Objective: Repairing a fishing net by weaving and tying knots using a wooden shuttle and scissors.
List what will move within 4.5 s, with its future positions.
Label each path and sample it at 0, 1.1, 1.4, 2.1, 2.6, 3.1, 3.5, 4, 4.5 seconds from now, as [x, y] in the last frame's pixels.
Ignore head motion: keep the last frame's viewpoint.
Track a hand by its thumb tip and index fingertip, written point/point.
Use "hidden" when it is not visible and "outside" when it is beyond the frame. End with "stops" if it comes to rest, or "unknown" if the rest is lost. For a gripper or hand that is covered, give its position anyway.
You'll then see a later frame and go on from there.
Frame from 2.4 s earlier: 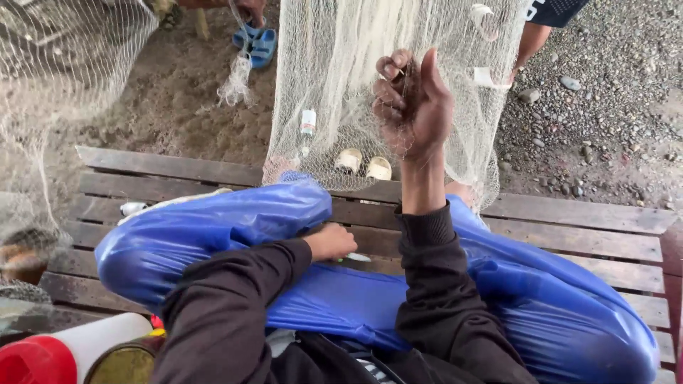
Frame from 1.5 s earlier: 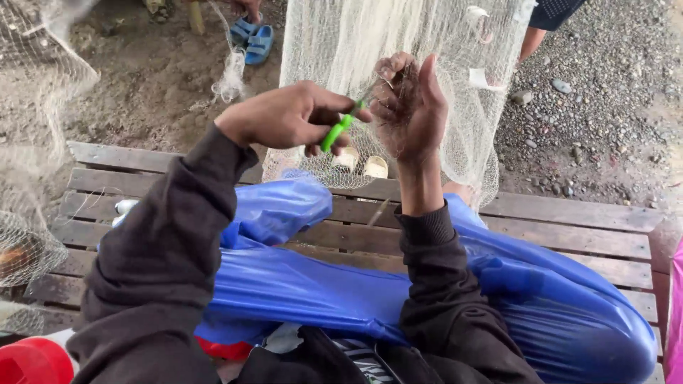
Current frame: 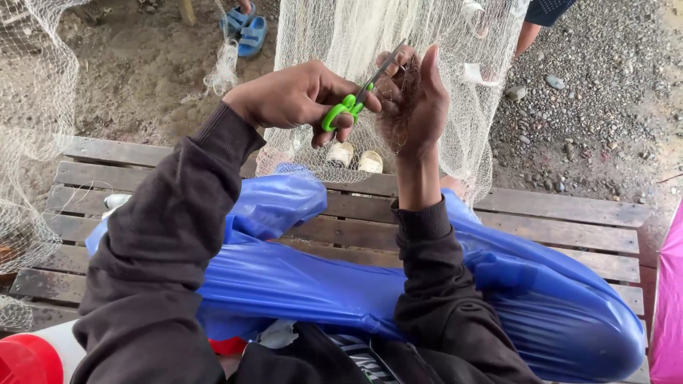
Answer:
green-handled scissors: [354, 103] [347, 130] [350, 127] [354, 128] [361, 128] [343, 169] [332, 248] [327, 251] [321, 254]
white fishing net: [386, 91] [377, 91] [380, 90] [380, 91] [385, 92] [386, 93] [379, 89] [368, 81] [371, 86]
left hand: [349, 117]/[379, 113] [351, 153]/[383, 122] [358, 155]/[383, 121] [354, 151]/[381, 119] [354, 147]/[384, 121] [332, 180]/[371, 159] [331, 233]/[339, 231] [400, 232]/[392, 192] [351, 228]/[333, 197]
right hand: [431, 49]/[398, 65] [394, 66]/[390, 60] [391, 65]/[392, 61] [387, 64]/[385, 63] [387, 62]/[385, 63] [403, 58]/[394, 58] [413, 49]/[407, 62] [391, 54]/[384, 46] [399, 51]/[387, 43]

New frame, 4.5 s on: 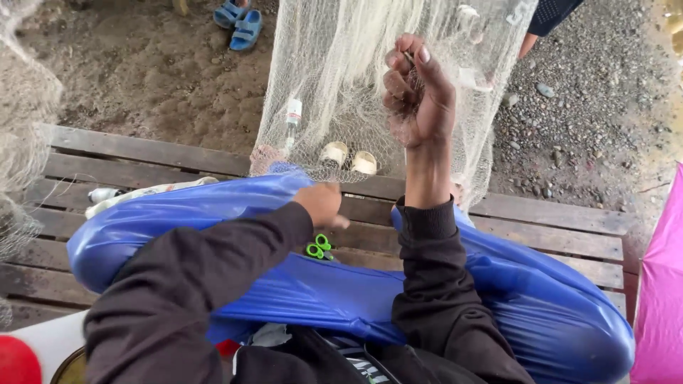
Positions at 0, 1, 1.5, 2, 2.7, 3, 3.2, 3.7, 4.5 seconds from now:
wooden netting shuttle: hidden [307, 243] [256, 214] [293, 4] [296, 5] [297, 8] [293, 7] [293, 11] [330, 32]
white fishing net: [384, 87] [386, 89] [393, 89] stops
left hand: [350, 229]/[333, 198] [331, 258]/[332, 238] [285, 235]/[293, 203] [316, 17]/[319, 9] [321, 15]/outside [329, 13]/outside [320, 17]/outside [318, 19]/[329, 8] [358, 34]/[361, 36]
right hand: [416, 53]/[402, 45] [381, 46]/[374, 46] [387, 52]/[387, 50] [390, 52]/[387, 54] [392, 54]/[388, 53] [393, 54]/[388, 55] [390, 54]/[388, 57] [391, 54]/[387, 55] [393, 54]/[386, 51]

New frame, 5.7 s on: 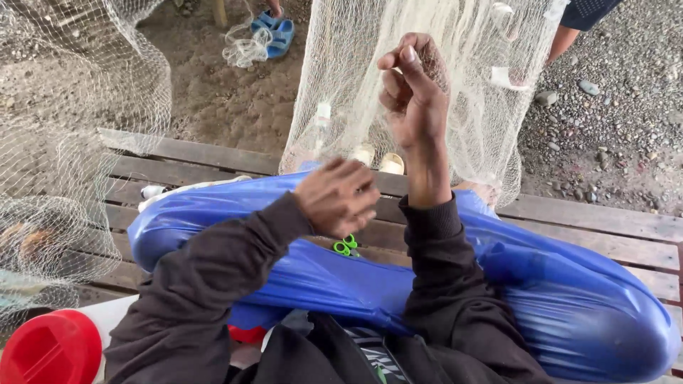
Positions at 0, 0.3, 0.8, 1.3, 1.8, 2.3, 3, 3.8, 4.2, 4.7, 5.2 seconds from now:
wooden netting shuttle: hidden hidden [379, 264] [399, 297] [451, 324] [491, 325] [430, 313] [396, 128] [374, 5] outside [404, 19]
white fishing net: [412, 91] [404, 93] [405, 90] [404, 91] [400, 89] [398, 89] [414, 87] [422, 84] [426, 82] stops
left hand: [372, 213]/[368, 195] [370, 208]/[348, 184] [406, 273]/[403, 256] [432, 314]/[421, 287] [496, 341]/[488, 331] [534, 336]/[516, 331] [452, 312]/[448, 306] [374, 22]/[373, 24] [408, 7]/[405, 11] [404, 12]/[404, 10] [428, 46]/[432, 33]
right hand: [402, 49]/[404, 53] [391, 47]/[393, 53] [405, 52]/[406, 56] [400, 69]/[407, 59] [417, 64]/[423, 61] [428, 61]/[442, 58] [439, 60]/[443, 58] [435, 50]/[432, 63] [434, 48]/[431, 55] [429, 48]/[429, 52] [422, 55]/[423, 45]

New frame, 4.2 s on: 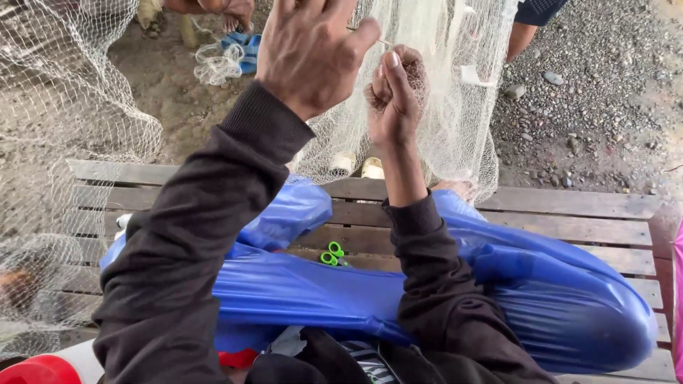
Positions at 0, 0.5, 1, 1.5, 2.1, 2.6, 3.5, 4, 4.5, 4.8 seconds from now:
wooden netting shuttle: [326, 21] [323, 12] [354, 34] [410, 104] hidden hidden [342, 226] [286, 100] [318, 32] [350, 47]
white fishing net: [386, 92] [390, 93] [388, 91] [385, 89] [381, 96] [377, 96] [372, 96] [376, 96] [382, 96] [388, 94]
left hand: [358, 21]/[357, 26] [356, 26]/[357, 24] [381, 58]/[383, 46] [419, 147]/[437, 153] [342, 194]/[345, 165] [355, 221]/[373, 201] [356, 220]/[378, 199] [317, 99]/[318, 103] [358, 42]/[358, 40] [377, 62]/[381, 57]
right hand: [389, 59]/[388, 65] [385, 58]/[386, 62] [378, 66]/[378, 56] [383, 54]/[382, 56] [400, 61]/[405, 68] [382, 83]/[387, 81] [366, 92]/[375, 73] [414, 64]/[386, 58] [431, 73]/[395, 70] [432, 65]/[397, 68]

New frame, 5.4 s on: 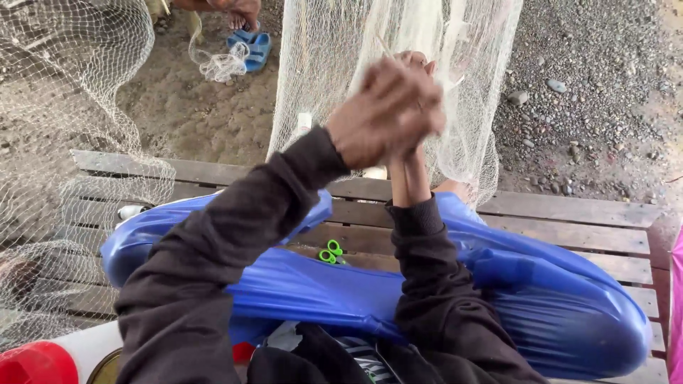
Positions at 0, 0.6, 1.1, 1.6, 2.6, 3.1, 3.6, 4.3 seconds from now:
wooden netting shuttle: [402, 81] [378, 153] [353, 226] [367, 246] [331, 50] [337, 41] [360, 49] [362, 33]
left hand: [424, 123]/[437, 123] [360, 193]/[376, 167] [382, 230]/[417, 218] [409, 264]/[441, 249] [367, 58]/[368, 46] [371, 53]/[371, 50] [384, 60]/[398, 43] [400, 82]/[381, 77]
right hand: [421, 68]/[403, 63] [408, 79]/[409, 74] [389, 74]/[399, 69] [387, 73]/[393, 64] [414, 66]/[398, 73] [416, 68]/[399, 76] [412, 68]/[386, 80] [408, 71]/[396, 65]

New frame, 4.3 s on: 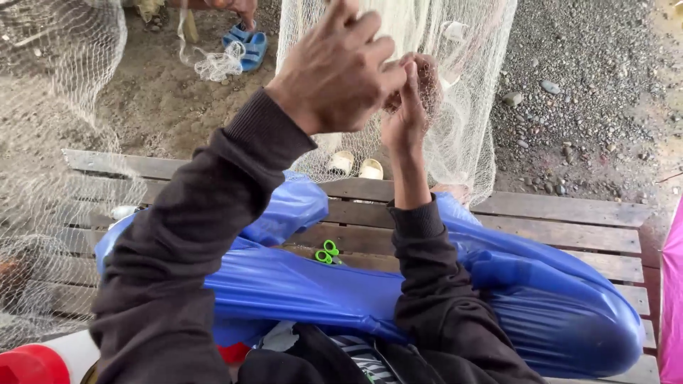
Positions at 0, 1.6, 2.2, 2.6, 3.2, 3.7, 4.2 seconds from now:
wooden netting shuttle: [357, 32] hidden hidden hidden [344, 237] [335, 222] [347, 217]
right hand: [405, 70]/[392, 64] [396, 65]/[403, 65] [398, 63]/[399, 67] [382, 69]/[387, 70] [396, 89]/[390, 84] [388, 87]/[396, 84] [381, 99]/[376, 82]

